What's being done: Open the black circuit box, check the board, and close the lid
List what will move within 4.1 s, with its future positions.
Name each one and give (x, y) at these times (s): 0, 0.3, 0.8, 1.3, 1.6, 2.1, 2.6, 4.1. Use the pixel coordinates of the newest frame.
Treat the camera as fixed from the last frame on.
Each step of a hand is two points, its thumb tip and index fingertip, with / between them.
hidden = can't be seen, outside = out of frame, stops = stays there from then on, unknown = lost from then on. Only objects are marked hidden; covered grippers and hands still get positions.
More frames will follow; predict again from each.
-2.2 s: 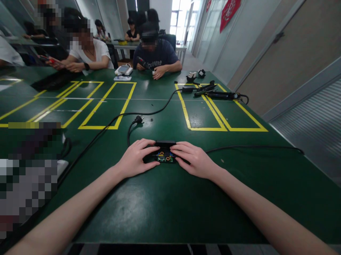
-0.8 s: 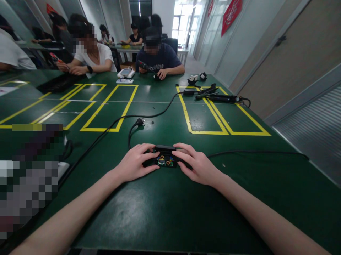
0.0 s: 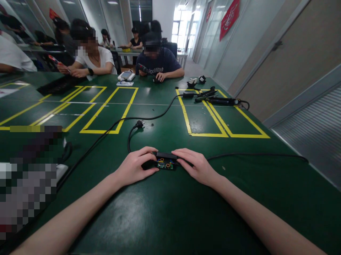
black circuit box lid: (166, 156) (165, 159) (164, 159) (165, 160) (167, 161) (167, 164) (168, 163) (169, 167)
left hand: (157, 168)/(157, 164) (157, 168)/(151, 164) (157, 167)/(156, 161) (158, 167)/(161, 160) (159, 169)/(166, 159) (157, 168)/(166, 157) (167, 169)/(166, 160) (168, 177)/(168, 164)
right hand: (179, 160)/(169, 153) (177, 165)/(169, 159) (176, 168)/(169, 164) (175, 169)/(171, 165) (175, 170)/(169, 164) (174, 173)/(167, 163) (171, 171)/(169, 162) (168, 176)/(167, 166)

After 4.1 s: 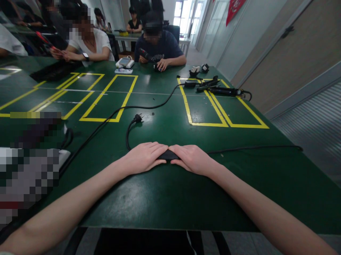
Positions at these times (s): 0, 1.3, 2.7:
black circuit box base: (168, 157) (163, 149) (245, 112)
black circuit box lid: (168, 154) (163, 146) (246, 108)
left hand: (168, 163)/(168, 151) (165, 154)/(164, 144) (157, 147)/(162, 147)
right hand: (168, 162)/(167, 153) (176, 153)/(170, 153) (247, 108)/(241, 116)

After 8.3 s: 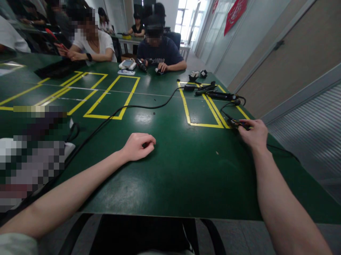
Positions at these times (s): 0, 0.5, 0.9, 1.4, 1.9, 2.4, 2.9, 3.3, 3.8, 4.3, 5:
black circuit box base: (233, 125) (231, 128) (214, 137) (147, 174) (149, 165) (155, 163) (151, 157) (164, 156) (169, 160) (164, 148) (164, 148)
black circuit box lid: hidden hidden hidden hidden (161, 141) (161, 137) (158, 135) (164, 134) (163, 136) (164, 133) (164, 133)
green circuit board with power cord: (236, 123) (235, 123) (207, 134) (156, 155) (162, 151) (161, 147) (158, 146) (162, 146) (162, 147) (163, 141) (164, 142)
left hand: (152, 143)/(154, 146) (152, 144)/(154, 147) (153, 145)/(155, 148) (164, 162)/(165, 147) (164, 171)/(168, 144) (159, 157)/(166, 140) (158, 149)/(163, 142) (154, 143)/(154, 142) (155, 146)/(160, 137) (152, 143)/(157, 138) (153, 141)/(151, 145)

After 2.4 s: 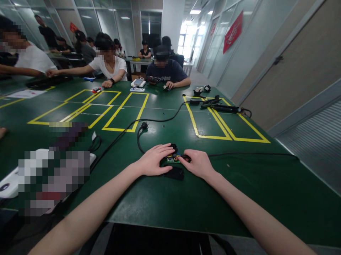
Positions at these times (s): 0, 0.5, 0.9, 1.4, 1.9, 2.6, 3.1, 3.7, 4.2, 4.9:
black circuit box base: (174, 173) (171, 167) (182, 166) (187, 170) (182, 159) stops
left hand: (171, 168)/(176, 152) (170, 160)/(174, 153) (166, 154)/(166, 153) (167, 157)/(171, 148) (164, 154)/(168, 150) (165, 152)/(163, 156) (166, 157)/(163, 159) (165, 155)/(167, 155) (166, 154)/(169, 154) (164, 151)/(169, 149)
right hand: (178, 156)/(187, 162) (175, 161)/(171, 150) (178, 161)/(177, 152) (180, 162)/(176, 154) (180, 156)/(178, 149) (190, 151)/(191, 159) (187, 154)/(190, 161) (188, 152)/(186, 156) (187, 155)/(183, 156) (185, 148)/(183, 150)

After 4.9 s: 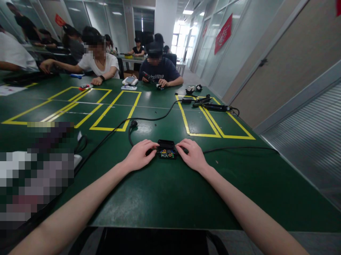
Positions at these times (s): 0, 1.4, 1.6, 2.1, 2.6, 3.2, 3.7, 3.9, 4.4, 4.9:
black circuit box base: (167, 156) (167, 156) (167, 156) (168, 158) (170, 161) (170, 161) (171, 160) (175, 161) (184, 141) (244, 128)
black circuit box lid: (166, 144) (168, 147) (168, 147) (167, 154) (169, 158) (169, 158) (170, 157) (174, 158) (187, 138) (245, 125)
left hand: (155, 150)/(159, 148) (159, 160)/(164, 139) (159, 160)/(164, 139) (159, 160)/(162, 154) (164, 162)/(169, 156) (168, 165)/(168, 158) (168, 163)/(170, 155) (167, 162)/(171, 155) (159, 154)/(168, 143) (162, 166)/(166, 153)
right hand: (176, 147)/(175, 148) (176, 149)/(171, 143) (176, 149)/(171, 143) (172, 162)/(169, 155) (171, 163)/(169, 156) (172, 164)/(171, 159) (172, 164)/(172, 158) (171, 168)/(173, 158) (186, 145)/(193, 141) (236, 126)/(249, 130)

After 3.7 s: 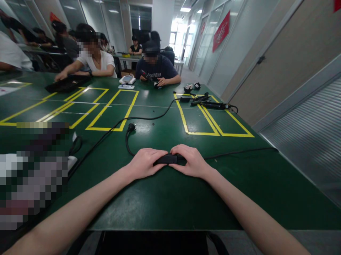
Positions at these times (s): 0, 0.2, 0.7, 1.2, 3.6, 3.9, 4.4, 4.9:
black circuit box base: (168, 161) (172, 162) (185, 140) (244, 126) (231, 137) (215, 138) (155, 178) (157, 177)
black circuit box lid: (168, 157) (172, 158) (186, 137) (244, 123) (246, 139) (229, 139) (158, 156) (163, 149)
green circuit board with power cord: hidden hidden hidden hidden (237, 134) (222, 135) (161, 164) (159, 162)
left hand: (166, 163)/(169, 155) (165, 162)/(170, 154) (157, 154)/(166, 143) (160, 166)/(164, 152) (160, 165)/(164, 152) (160, 166)/(164, 152) (160, 163)/(154, 158) (161, 172)/(162, 156)
right hand: (170, 164)/(171, 158) (170, 168)/(171, 158) (185, 144)/(192, 141) (235, 124)/(248, 128) (237, 137)/(238, 135) (220, 137)/(222, 135) (160, 170)/(153, 161) (164, 164)/(158, 160)

